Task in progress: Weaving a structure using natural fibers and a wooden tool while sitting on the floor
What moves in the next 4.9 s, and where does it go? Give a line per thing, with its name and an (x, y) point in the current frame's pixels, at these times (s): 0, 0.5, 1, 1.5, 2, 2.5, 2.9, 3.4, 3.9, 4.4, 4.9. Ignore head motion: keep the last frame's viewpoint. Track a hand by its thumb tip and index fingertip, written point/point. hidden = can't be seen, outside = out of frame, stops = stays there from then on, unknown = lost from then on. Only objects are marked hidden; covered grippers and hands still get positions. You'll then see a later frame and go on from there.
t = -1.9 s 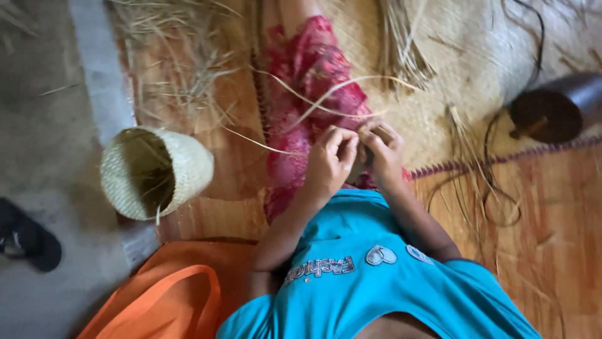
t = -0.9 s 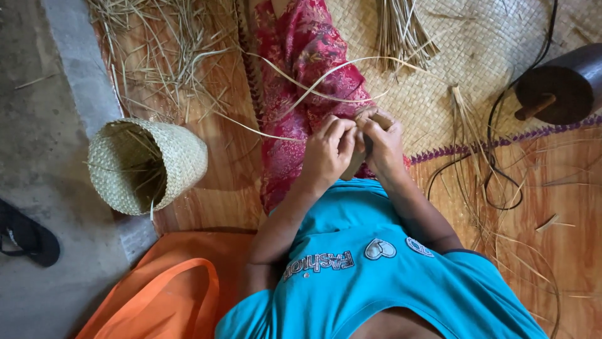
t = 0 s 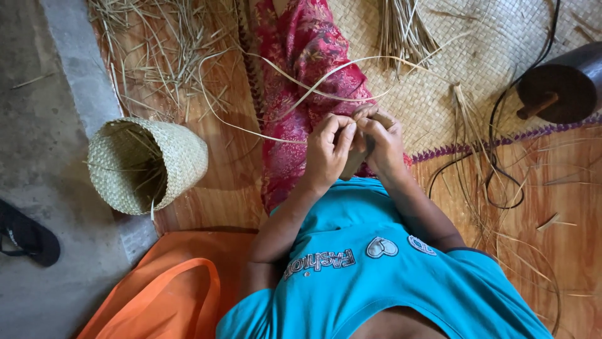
flat wooden scraper tool: (358, 155) (363, 149) (362, 155) (365, 162) (361, 162) (361, 164) (359, 163) (354, 165) (351, 162) (356, 164) (353, 168)
left hand: (353, 125)/(357, 127) (358, 134)/(358, 132) (348, 131)/(349, 127) (337, 122)/(336, 119) (331, 121)/(333, 122) (330, 117)/(332, 117) (338, 129)/(335, 128) (332, 127)/(335, 127) (330, 118)/(336, 124) (338, 129)/(337, 123) (330, 118)/(334, 120)
right hand: (358, 124)/(357, 121) (359, 114)/(357, 121) (353, 124)/(354, 123) (346, 140)/(345, 136) (347, 138)/(348, 138) (345, 134)/(345, 136) (344, 134)/(344, 133) (337, 136)/(337, 134) (333, 136)/(333, 136) (344, 131)/(342, 132) (336, 136)/(335, 135)

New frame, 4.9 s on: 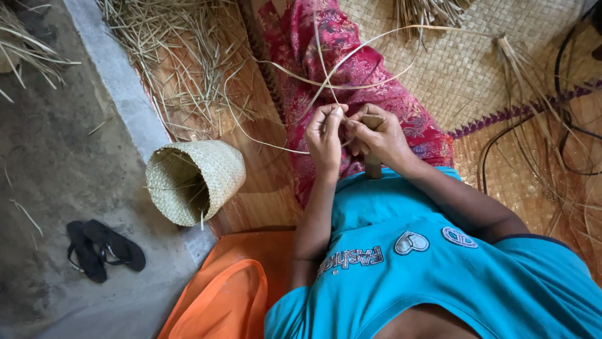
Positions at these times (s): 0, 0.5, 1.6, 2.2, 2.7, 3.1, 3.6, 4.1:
flat wooden scraper tool: (373, 155) (376, 150) (379, 147) (382, 141) (381, 142) (383, 141) (382, 142) (382, 133)
long thin fiber strip: (277, 147) (278, 150) (292, 148) stops
left hand: (339, 109)/(345, 110) (354, 121)/(354, 114) (366, 115)/(364, 120) (357, 116)/(362, 113) (363, 116)/(367, 117) (360, 112)/(366, 114) (365, 114)/(367, 117) (370, 119)/(371, 122)
right hand: (350, 126)/(349, 124) (359, 116)/(359, 115) (377, 97)/(373, 105) (374, 106)/(372, 107) (376, 94)/(373, 103) (372, 104)/(373, 107) (378, 96)/(376, 99) (373, 94)/(374, 98)

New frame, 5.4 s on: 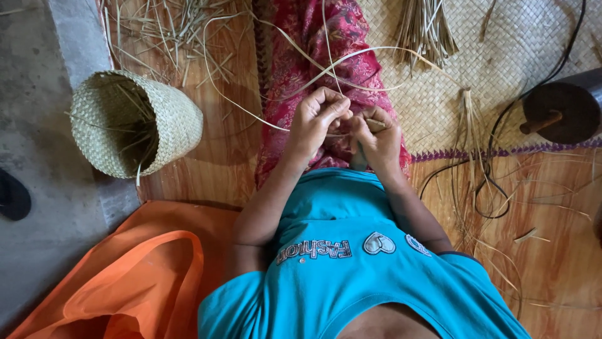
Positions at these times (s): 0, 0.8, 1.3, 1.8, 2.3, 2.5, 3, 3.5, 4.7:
long thin fiber strip: (271, 124) (269, 136) (272, 139) (272, 145) (271, 116) (271, 119) (275, 139) (272, 128) (272, 132)
left hand: (347, 100)/(346, 104) (355, 107)/(355, 113) (353, 106)/(353, 109) (352, 103)/(353, 108) (358, 104)/(358, 103) (359, 105)/(358, 107) (347, 94)/(347, 98) (355, 115)/(353, 112) (361, 120)/(361, 111)

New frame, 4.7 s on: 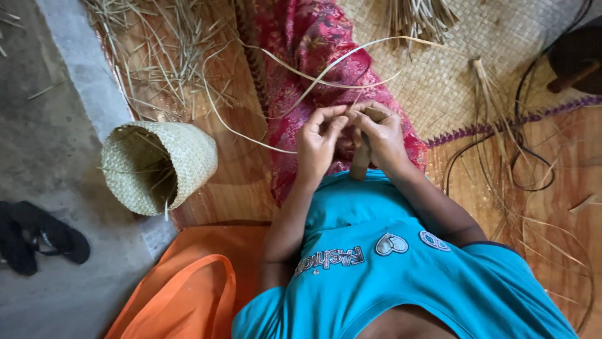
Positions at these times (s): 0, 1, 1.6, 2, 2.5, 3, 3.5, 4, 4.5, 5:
left hand: (350, 119)/(349, 110) (354, 114)/(355, 121) (343, 113)/(345, 117) (343, 112)/(344, 115) (345, 111)/(345, 115) (349, 113)/(348, 116) (347, 113)/(350, 117) (347, 112)/(349, 115) (355, 115)/(355, 119) (346, 112)/(349, 114)
right hand: (353, 115)/(351, 114) (363, 101)/(359, 112) (367, 104)/(363, 103) (352, 111)/(352, 111) (352, 111)/(352, 110) (357, 108)/(354, 110) (363, 97)/(355, 109) (356, 107)/(354, 111) (361, 99)/(358, 107) (353, 105)/(351, 110)

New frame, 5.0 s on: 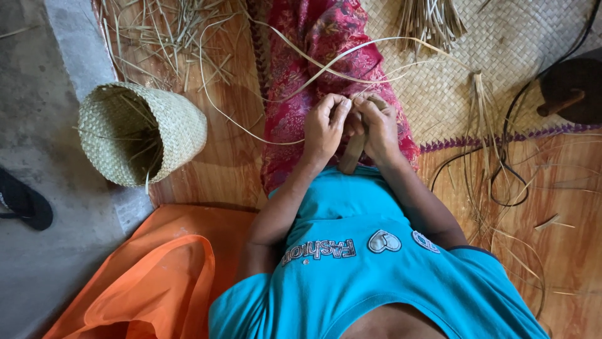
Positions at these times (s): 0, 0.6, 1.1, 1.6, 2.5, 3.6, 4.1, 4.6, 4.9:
flat wooden scraper tool: (357, 143) (361, 146) (352, 140) (353, 138) (363, 138) (369, 137) (368, 127) (388, 115) (397, 111)
long thin fiber strip: (269, 142) (254, 134) (252, 137) (254, 141) (267, 137) (267, 127) (274, 127) (276, 133) (264, 135)
left hand: (351, 105)/(353, 107) (348, 113)/(342, 107) (344, 104)/(344, 101) (338, 114)/(351, 103) (342, 106)/(346, 89) (326, 112)/(326, 117) (341, 117)/(341, 120) (344, 134)/(340, 141) (327, 132)/(324, 135)
right hand: (357, 98)/(354, 103) (352, 114)/(349, 112) (344, 112)/(343, 110) (346, 103)/(344, 107) (361, 95)/(362, 100) (363, 109)/(358, 109) (352, 109)/(353, 110) (380, 91)/(377, 99) (383, 92)/(383, 94)

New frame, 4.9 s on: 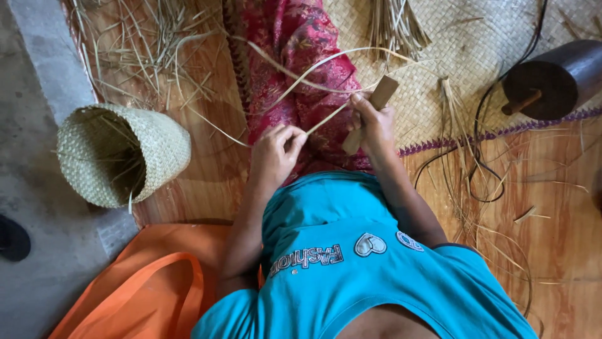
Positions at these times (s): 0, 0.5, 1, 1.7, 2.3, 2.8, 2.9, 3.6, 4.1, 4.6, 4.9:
flat wooden scraper tool: (370, 115) (349, 119) (355, 122) (356, 121) (374, 108) (359, 148) (369, 137) (333, 128) (375, 108) (382, 99) (328, 141)
long thin fiber strip: (243, 144) (252, 161) (254, 157) (254, 159) (255, 152) (256, 148) (255, 144) (260, 138) (259, 137) (250, 140) (254, 139)
left hand: (304, 138)/(302, 141) (324, 125)/(322, 124) (331, 121)/(331, 124) (326, 121)/(328, 125) (327, 131)/(329, 134) (319, 129)/(323, 129) (322, 132)/(324, 131) (321, 141)/(318, 144) (319, 152)/(317, 156) (310, 142)/(307, 145) (310, 144)/(308, 149)
right hand: (355, 98)/(356, 100) (329, 117)/(330, 121) (340, 107)/(340, 118) (339, 107)/(340, 111) (371, 82)/(362, 101) (344, 139)/(352, 150) (361, 117)/(350, 137) (317, 120)/(323, 121) (366, 80)/(370, 104) (381, 74)/(378, 83) (314, 123)/(321, 126)

